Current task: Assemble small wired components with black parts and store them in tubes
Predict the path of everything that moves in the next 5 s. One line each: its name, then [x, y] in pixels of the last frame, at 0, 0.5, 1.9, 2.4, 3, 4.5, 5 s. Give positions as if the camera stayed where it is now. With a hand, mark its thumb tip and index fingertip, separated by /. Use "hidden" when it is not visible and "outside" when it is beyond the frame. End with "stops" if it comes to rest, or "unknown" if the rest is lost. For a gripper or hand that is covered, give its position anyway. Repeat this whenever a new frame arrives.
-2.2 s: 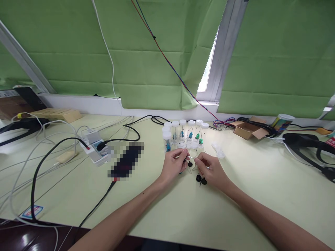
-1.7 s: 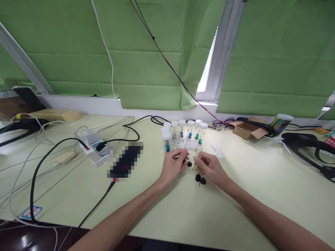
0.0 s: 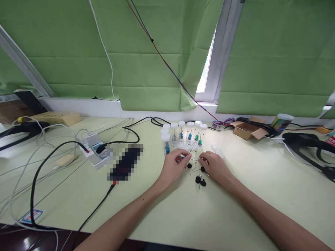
small black part with thin stem: [189, 166] [189, 166] [191, 164] [190, 161] [189, 160] [190, 159] [190, 157]
right hand: [201, 158]/[200, 162] [194, 165]/[186, 168] [193, 169]/[189, 168] [195, 167]/[192, 167] [195, 167]/[192, 166] [195, 163]/[193, 158] [198, 159]/[196, 153]

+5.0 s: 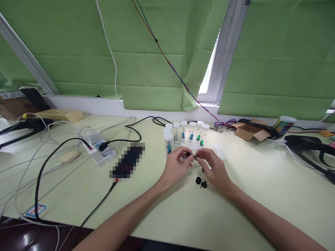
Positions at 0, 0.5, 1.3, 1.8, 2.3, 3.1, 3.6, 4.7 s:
small black part with thin stem: [193, 156] [192, 156] [191, 157] [193, 159] [192, 158] [195, 161] [192, 157] [199, 149]
left hand: [194, 156]/[192, 155] [195, 159]/[193, 156] [194, 160]/[193, 157] [196, 162]/[195, 159] [195, 162]/[195, 158] [197, 164]/[198, 161] [194, 159]/[192, 157] [193, 156]/[190, 151]
right hand: [200, 159]/[198, 153] [201, 157]/[197, 155] [198, 157]/[196, 158] [200, 155]/[197, 158] [199, 158]/[197, 159] [200, 154]/[200, 170] [199, 158]/[197, 160] [205, 151]/[204, 153]

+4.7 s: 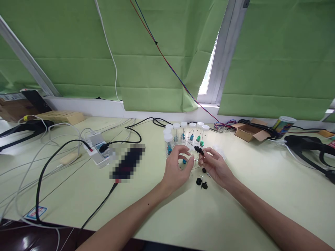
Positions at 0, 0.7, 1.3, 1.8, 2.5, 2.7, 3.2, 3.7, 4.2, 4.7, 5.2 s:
small black part with thin stem: [199, 150] [192, 160] [197, 162] [195, 162] [195, 161] [195, 162] [194, 161] [195, 162] [192, 160] stops
left hand: [193, 157]/[190, 152] [190, 150]/[191, 169] [194, 154]/[194, 171] [194, 154]/[194, 171] [194, 153]/[195, 171] [195, 154]/[195, 172] [195, 153]/[193, 171] [196, 154]/[195, 171] [192, 151]/[192, 170] stops
right hand: [206, 152]/[205, 153] [198, 161]/[197, 162] [199, 156]/[201, 169] [199, 158]/[199, 170] [199, 159]/[202, 169] [199, 158]/[202, 171] [197, 162]/[198, 164] [198, 158]/[200, 171] [197, 161]/[197, 163] [198, 157]/[199, 169] [197, 161]/[197, 162]

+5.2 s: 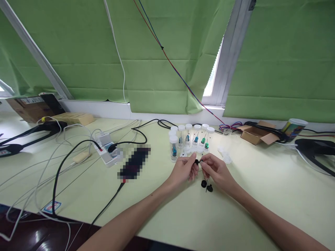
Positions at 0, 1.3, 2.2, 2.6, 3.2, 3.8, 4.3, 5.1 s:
right hand: [202, 163]/[202, 164] [202, 162]/[202, 168] [204, 159]/[206, 178] [201, 164]/[200, 160] [203, 162]/[204, 171] [205, 160]/[201, 168] [201, 165]/[200, 162] [204, 161]/[208, 176]

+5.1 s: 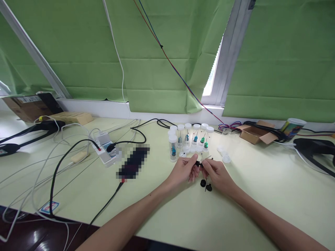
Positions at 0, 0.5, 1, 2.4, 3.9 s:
left hand: [198, 154]/[198, 174] [193, 149]/[195, 168] [196, 152]/[197, 171] [192, 149]/[195, 168] [197, 152]/[197, 172]
right hand: [203, 161]/[207, 175] [201, 163]/[200, 168] [200, 165]/[197, 161] [203, 162]/[201, 161] [203, 160]/[205, 171]

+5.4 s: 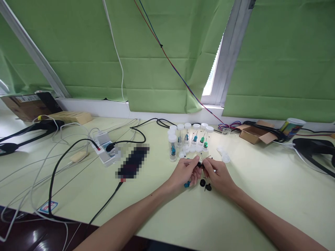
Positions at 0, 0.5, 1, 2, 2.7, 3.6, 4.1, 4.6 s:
small blue wired component: [187, 185] [188, 184] [188, 160] hidden hidden [185, 178] [185, 178] [185, 180]
right hand: [204, 159]/[209, 174] [205, 159]/[210, 174] [205, 159]/[209, 174] [201, 164]/[201, 166] [201, 163]/[199, 166] [200, 165]/[198, 164] [200, 165]/[200, 170] [202, 161]/[208, 177]

